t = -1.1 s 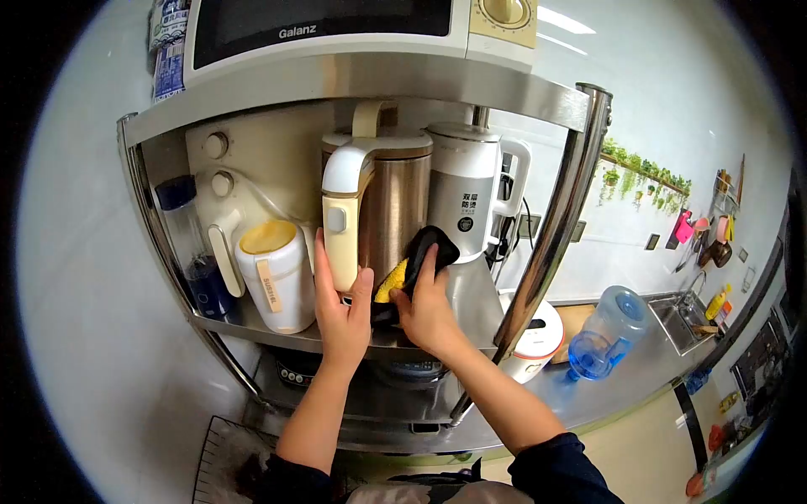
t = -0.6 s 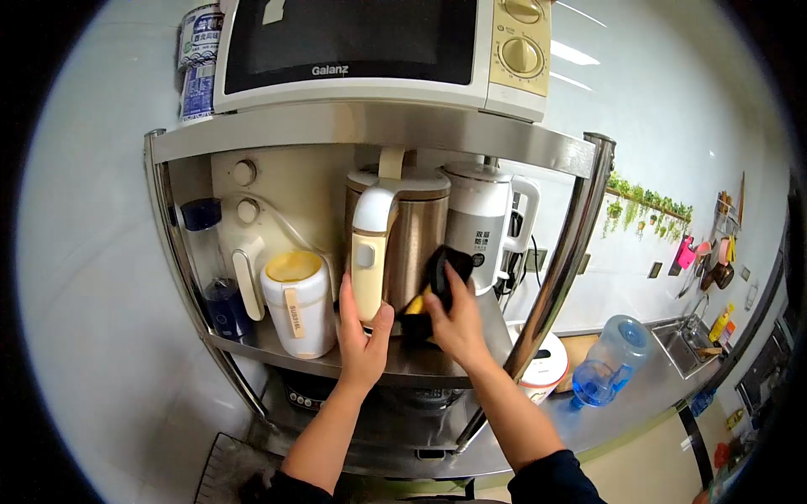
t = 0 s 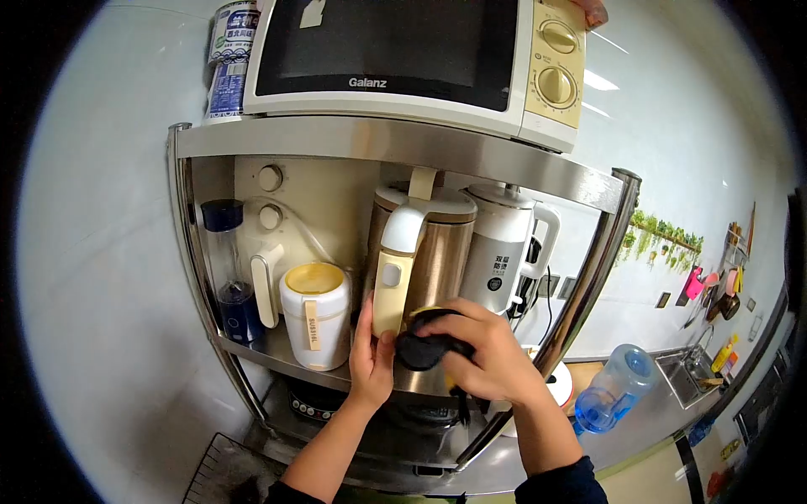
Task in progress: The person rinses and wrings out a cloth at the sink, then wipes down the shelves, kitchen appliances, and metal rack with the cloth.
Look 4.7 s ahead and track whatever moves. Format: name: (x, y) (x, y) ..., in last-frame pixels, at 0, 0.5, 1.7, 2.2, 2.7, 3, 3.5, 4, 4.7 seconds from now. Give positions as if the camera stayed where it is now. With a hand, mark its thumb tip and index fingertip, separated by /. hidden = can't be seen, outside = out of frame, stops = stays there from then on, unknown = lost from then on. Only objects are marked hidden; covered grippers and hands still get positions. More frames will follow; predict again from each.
yellow and black cloth: (431, 346) (411, 321) (559, 160) (208, 134) (488, 150) (220, 128) (168, 180) (184, 276) (206, 330)
left hand: (389, 333)/(371, 297) (402, 401)/(373, 368) (548, 199)/(566, 178) (209, 179)/(219, 121) (467, 185)/(497, 164) (215, 170)/(235, 119) (180, 216)/(172, 176) (201, 286)/(178, 266) (217, 331)/(196, 316)
right hand: (460, 351)/(436, 326) (406, 365)/(399, 347) (576, 405)/(574, 371) (541, 419)/(536, 398) (547, 436)/(539, 421) (529, 433)/(519, 425) (524, 446)/(514, 440) (485, 455)/(475, 451) (487, 457)/(477, 450)

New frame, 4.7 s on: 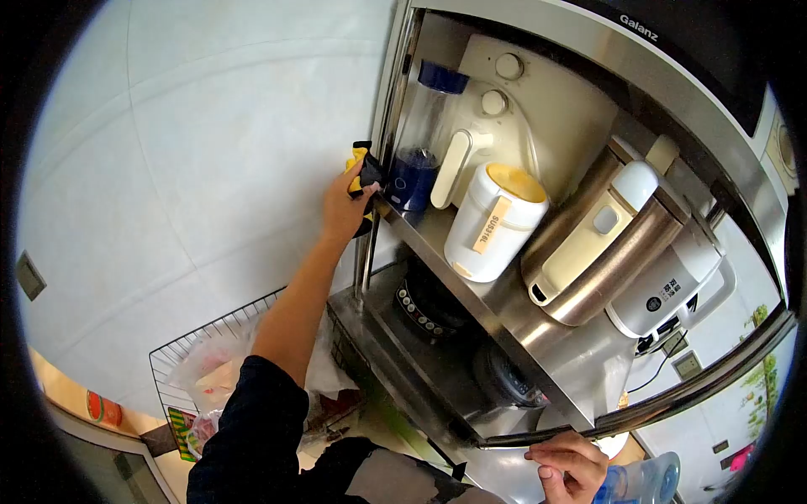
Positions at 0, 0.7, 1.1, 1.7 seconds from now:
yellow and black cloth: (364, 179) (405, 259) (495, 362) (535, 446)
left hand: (376, 185)/(361, 161) (427, 273)/(411, 246) (507, 380)/(507, 348) (527, 453)/(545, 429)
right hand: (544, 467)/(543, 453) (550, 472)/(547, 462) (557, 480)/(562, 472) (579, 496)/(582, 488)

